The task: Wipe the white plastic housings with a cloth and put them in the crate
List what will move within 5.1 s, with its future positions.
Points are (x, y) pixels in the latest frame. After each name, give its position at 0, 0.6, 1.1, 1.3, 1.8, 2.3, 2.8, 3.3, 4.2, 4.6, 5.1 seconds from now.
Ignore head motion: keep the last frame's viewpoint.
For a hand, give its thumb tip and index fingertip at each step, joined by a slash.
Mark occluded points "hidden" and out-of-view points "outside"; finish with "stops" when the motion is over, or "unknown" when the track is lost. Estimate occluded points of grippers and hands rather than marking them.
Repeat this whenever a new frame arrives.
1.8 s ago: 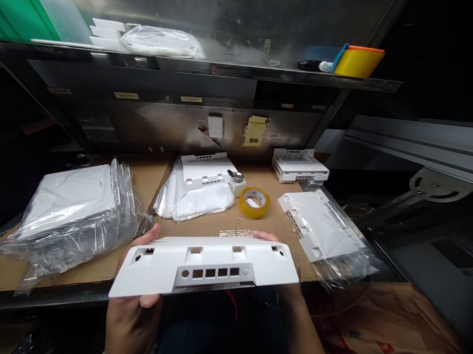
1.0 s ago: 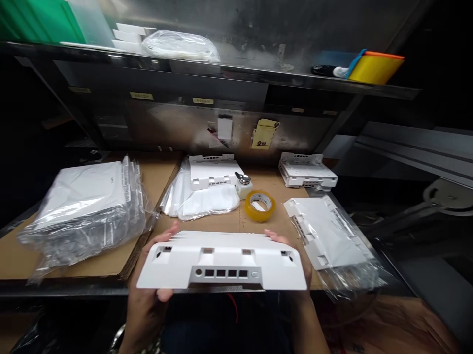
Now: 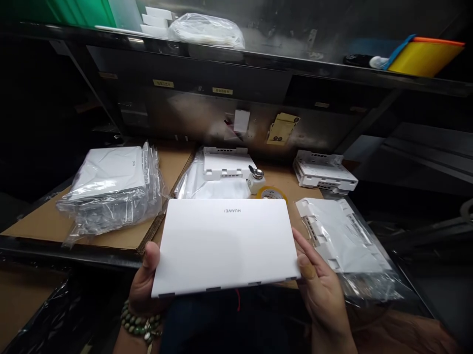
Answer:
white plastic router housing: (226, 245) (223, 253) (216, 242) (224, 244) (227, 244) (193, 229) (206, 221) (210, 217) stops
small white cloth: (271, 201) (271, 201) (271, 201) (271, 201) (271, 201) (266, 198) (260, 172) (250, 175) (222, 205) (237, 190) (242, 186)
right hand: (298, 256)/(293, 233) (299, 264)/(294, 241) (283, 256)/(279, 249) (286, 254)/(282, 248) (282, 249)/(277, 240) (262, 195)/(266, 193) (265, 171)/(264, 171) (254, 176)/(252, 176) (224, 212)/(218, 210) (237, 194)/(233, 195) (243, 189)/(238, 191)

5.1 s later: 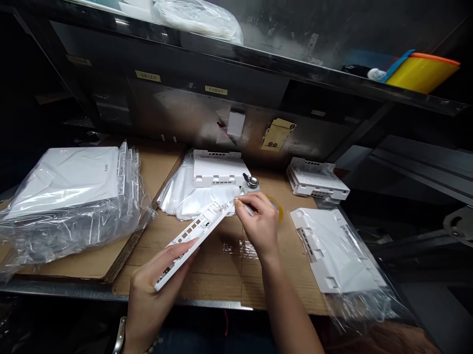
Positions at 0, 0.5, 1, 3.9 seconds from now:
white plastic router housing: (198, 238) (195, 238) (196, 248) (192, 275)
small white cloth: (236, 202) (256, 196) (253, 237) (256, 214)
left hand: (193, 262)/(194, 245) (187, 262)/(187, 248) (155, 264)/(160, 229) (149, 284)/(139, 249)
right hand: (237, 204)/(231, 206) (259, 199)/(256, 198) (253, 248)/(246, 244) (269, 215)/(264, 210)

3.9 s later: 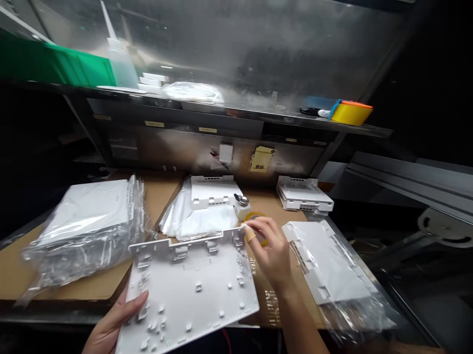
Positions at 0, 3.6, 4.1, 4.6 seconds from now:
white plastic router housing: (191, 291) outside outside (182, 353)
small white cloth: (245, 228) (257, 227) stops
left hand: (153, 297)/(143, 270) outside unknown

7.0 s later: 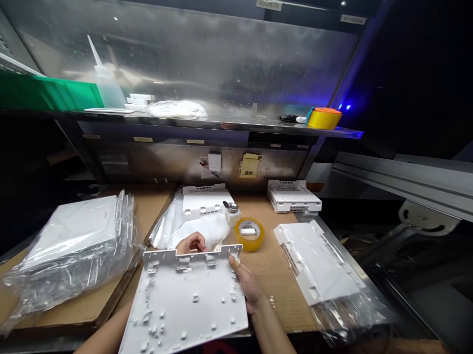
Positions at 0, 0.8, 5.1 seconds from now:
white plastic router housing: (188, 300) (248, 284) (302, 261)
clear plastic bag: hidden (210, 262) (313, 283)
right hand: (230, 256)/(217, 258) (258, 280)/(255, 266) (264, 293)/(248, 257)

